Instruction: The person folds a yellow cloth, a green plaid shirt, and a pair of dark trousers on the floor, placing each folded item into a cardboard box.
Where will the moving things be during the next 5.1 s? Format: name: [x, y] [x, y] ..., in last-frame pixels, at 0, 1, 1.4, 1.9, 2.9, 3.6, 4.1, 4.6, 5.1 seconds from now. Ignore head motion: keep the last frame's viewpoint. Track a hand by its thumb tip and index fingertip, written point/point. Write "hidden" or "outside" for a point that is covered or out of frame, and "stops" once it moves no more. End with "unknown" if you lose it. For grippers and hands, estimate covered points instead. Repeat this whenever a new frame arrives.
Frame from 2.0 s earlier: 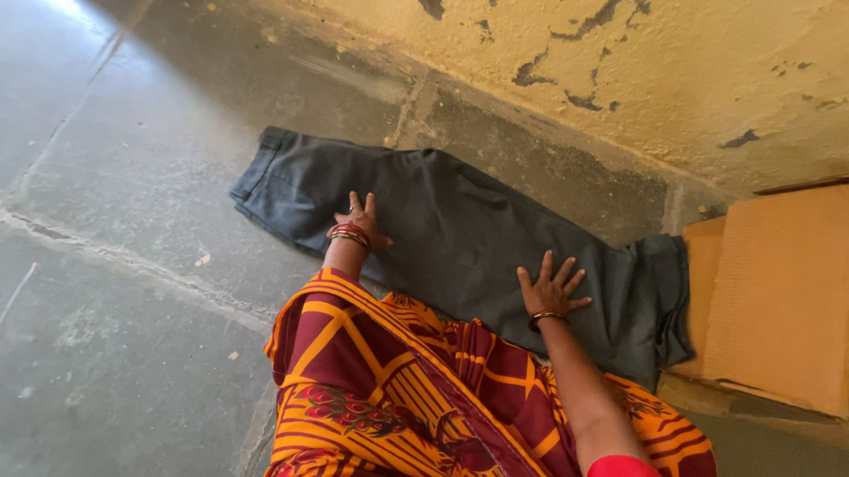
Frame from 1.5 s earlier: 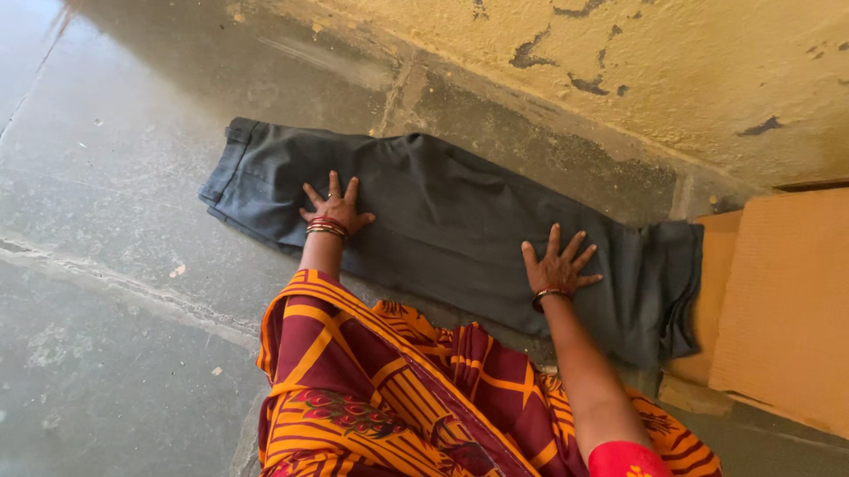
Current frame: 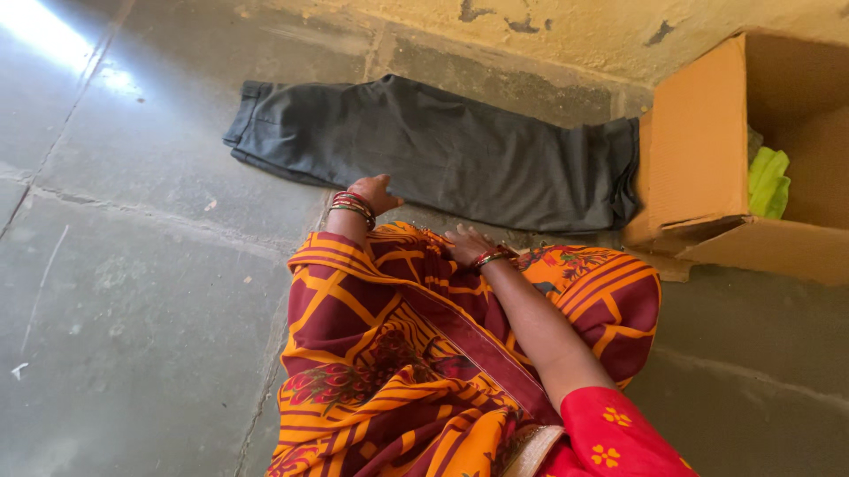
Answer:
dark gray trousers: [438, 152] [438, 152] [438, 152] [425, 146] [422, 147] [452, 162] [459, 164] [453, 157] [450, 171]
left hand: [402, 202]/[386, 179] [327, 178]/[294, 168] [272, 164]/[263, 182] [262, 155]/[264, 169] [265, 145]/[260, 131] [346, 195]/[345, 170] [352, 199]/[348, 174] [371, 198]/[363, 172] [359, 208]/[340, 168]
right hand: [446, 248]/[447, 235] [460, 215]/[480, 189] [447, 229]/[478, 191] [451, 233]/[483, 195] [443, 225]/[457, 197] [443, 226]/[455, 196] [450, 222]/[464, 195] [596, 178]/[614, 187] [602, 197]/[611, 211]

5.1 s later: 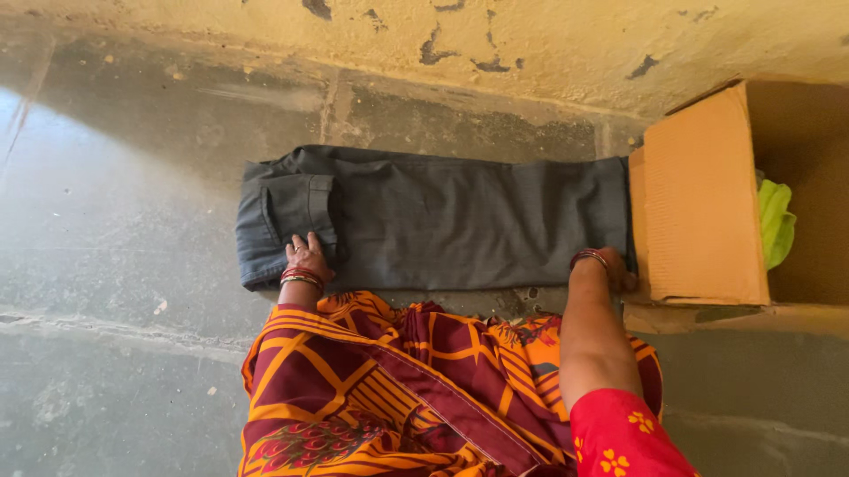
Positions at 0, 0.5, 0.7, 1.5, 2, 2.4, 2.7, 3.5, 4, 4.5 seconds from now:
dark gray trousers: [431, 223] [433, 217] [431, 218] [425, 211] [353, 213] [319, 200] [302, 216] [314, 217] [447, 187] [434, 203]
left hand: [334, 274]/[309, 230] [321, 255]/[308, 225] [319, 252]/[308, 233] [254, 218]/[242, 215] [207, 233]/[198, 234] [205, 241]/[203, 235] [181, 254]/[195, 238] [200, 232]/[206, 224] [331, 197]/[327, 195] [344, 213]/[309, 219]
right hand: [599, 245]/[610, 258] [606, 243]/[611, 255] [604, 237]/[605, 246] [594, 214]/[606, 207] [456, 178]/[458, 161] [230, 206]/[226, 177] [374, 219]/[381, 200] [424, 211]/[440, 213] [569, 201]/[589, 188] [503, 256]/[542, 215]

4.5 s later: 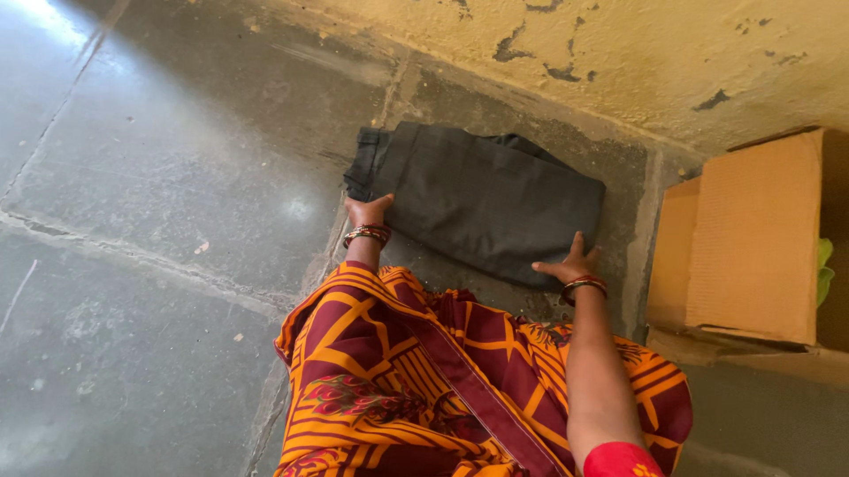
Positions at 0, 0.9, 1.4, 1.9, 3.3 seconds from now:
dark gray trousers: [480, 201] [477, 204] [469, 213] [461, 213] [462, 218]
left hand: [392, 195]/[357, 195] [383, 169]/[363, 167] [364, 193]/[342, 208] [362, 206]/[330, 209] [368, 215]/[329, 217]
right hand: [539, 266]/[586, 233] [555, 266]/[567, 253] [589, 258]/[590, 254] [521, 244]/[537, 215] [570, 214]/[597, 191]

